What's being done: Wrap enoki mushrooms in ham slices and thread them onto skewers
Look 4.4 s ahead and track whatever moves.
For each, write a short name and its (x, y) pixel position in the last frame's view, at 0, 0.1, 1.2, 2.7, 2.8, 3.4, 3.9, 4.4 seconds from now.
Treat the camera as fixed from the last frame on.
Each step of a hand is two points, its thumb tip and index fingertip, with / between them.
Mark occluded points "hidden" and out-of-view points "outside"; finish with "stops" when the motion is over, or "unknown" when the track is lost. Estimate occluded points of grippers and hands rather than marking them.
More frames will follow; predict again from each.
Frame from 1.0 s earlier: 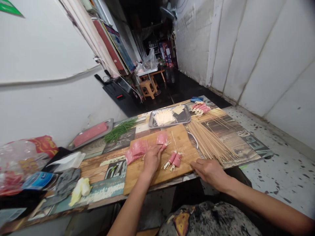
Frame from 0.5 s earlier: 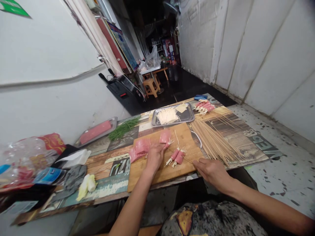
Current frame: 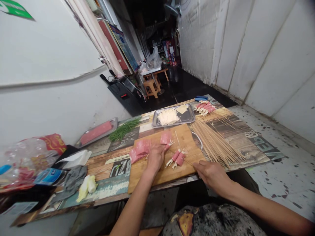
skewered ham and enoki rolls: (179, 158) (178, 158) (171, 152) stops
left hand: (168, 147)/(170, 149) (168, 147)/(170, 149) (167, 147)/(170, 150) (172, 154)/(170, 149) stops
right hand: (197, 168)/(196, 170) (198, 168)/(196, 171) (188, 158)/(187, 161) (208, 180)/(199, 175) (209, 181)/(200, 174) (200, 175)/(193, 170) (198, 173)/(194, 172) (197, 171)/(194, 172)

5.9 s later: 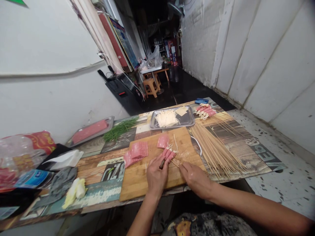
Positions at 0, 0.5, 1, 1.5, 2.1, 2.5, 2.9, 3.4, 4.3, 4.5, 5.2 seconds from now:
skewered ham and enoki rolls: (169, 155) (169, 155) (173, 145) (175, 151) (191, 134) (201, 109) (201, 110) (198, 109) stops
single ham and enoki roll: (165, 153) (165, 153) (169, 145) (170, 151) hidden hidden hidden hidden hidden hidden hidden
small stack of ham slices: (163, 141) (163, 141) (163, 141) (163, 141) (163, 141) (163, 141) (163, 141) (163, 141) (163, 143) (153, 145) (156, 145)
left hand: (168, 160)/(169, 154) (168, 160)/(169, 152) (151, 164)/(147, 156) (156, 165)/(153, 156) (159, 166)/(157, 158) (160, 167)/(160, 159) stops
right hand: (184, 171)/(180, 171) (181, 168)/(180, 167) (198, 161)/(200, 166) (204, 166)/(207, 168) (213, 148)/(214, 151) (210, 118)/(208, 118) (202, 120)/(201, 119) (165, 134)/(163, 134) (160, 138)/(161, 135) (155, 145)/(155, 145) (167, 122)/(167, 122)

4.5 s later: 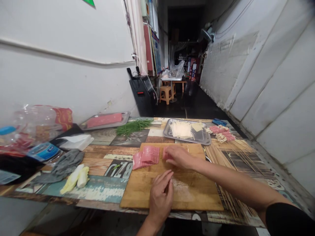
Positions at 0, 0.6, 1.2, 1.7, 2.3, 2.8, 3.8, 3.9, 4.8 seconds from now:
small bunch of enoki mushrooms: hidden hidden hidden hidden (175, 129) (176, 130) (189, 122) (189, 125) (185, 146)
left hand: (170, 180)/(175, 172) (170, 181)/(175, 172) (170, 181)/(174, 172) (170, 180)/(174, 172) (172, 138)/(172, 134) (176, 131)/(177, 134) (184, 118)/(186, 118) (188, 121)/(193, 123) (187, 149)/(184, 154)
right hand: (169, 154)/(169, 154) (181, 133)/(181, 133) (173, 132)/(174, 134) (180, 133)/(180, 134) (178, 131)/(178, 133) (178, 132)/(178, 134) (193, 108)/(193, 110) unknown

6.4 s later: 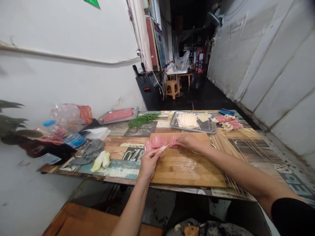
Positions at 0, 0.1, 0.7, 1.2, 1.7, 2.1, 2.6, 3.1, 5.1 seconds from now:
small bunch of enoki mushrooms: (163, 149) (163, 148) (164, 149) (187, 159) (186, 161) (186, 162) (187, 163) (187, 162) (185, 159)
thin ham slice: hidden (174, 140) (182, 124) (187, 164) (186, 162) (185, 160) stops
left hand: (162, 151)/(162, 148) (162, 151)/(162, 148) (162, 151)/(162, 149) (184, 162)/(186, 162) (186, 163)/(190, 165) (183, 165)/(187, 166) (186, 165)/(188, 165) (185, 166)/(190, 164) (186, 163)/(187, 161)

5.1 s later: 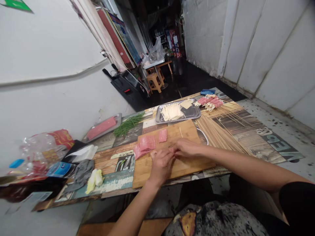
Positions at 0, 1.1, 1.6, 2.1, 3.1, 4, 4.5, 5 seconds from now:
small bunch of enoki mushrooms: (174, 152) (173, 153) hidden hidden (176, 145) stops
bamboo skewer: hidden hidden hidden hidden (216, 131) (197, 167) stops
left hand: (174, 156)/(176, 154) (173, 154)/(175, 152) (172, 151)/(175, 150) (173, 151)/(174, 148) (173, 148)/(176, 145) stops
right hand: (175, 153)/(176, 156) (173, 154)/(172, 152) (172, 152)/(169, 150) (174, 148)/(175, 150) (216, 130)/(217, 131) (192, 162)/(188, 163) (189, 161)/(189, 164) (189, 161)/(188, 163)

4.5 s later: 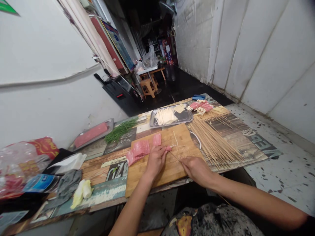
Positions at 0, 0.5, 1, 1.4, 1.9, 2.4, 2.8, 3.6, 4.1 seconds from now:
small bunch of enoki mushrooms: (169, 148) (170, 148) (170, 147) (170, 147) (170, 147) (182, 134) (179, 137) (174, 143) (174, 143)
thin ham slice: (168, 149) (168, 149) (168, 148) (168, 149) (168, 149) (181, 135) hidden hidden (179, 138)
bamboo skewer: (192, 170) (192, 170) (189, 171) (190, 174) (187, 170) (201, 146) hidden hidden hidden
thin ham slice: hidden hidden hidden hidden hidden hidden hidden (155, 138) (157, 125)
left hand: (168, 151)/(171, 150) (168, 151)/(171, 149) (167, 150)/(171, 149) (168, 150)/(171, 149) (169, 151)/(170, 152) (181, 135)/(181, 138) (177, 148)/(179, 148) (163, 154)/(162, 144) (166, 149)/(164, 141)
right hand: (183, 164)/(183, 167) (184, 163)/(182, 166) (181, 162)/(181, 165) (177, 159)/(176, 159) (173, 154)/(171, 153) (187, 137)/(184, 136) (167, 137)/(167, 136) (158, 136)/(161, 139) (161, 120)/(160, 124)

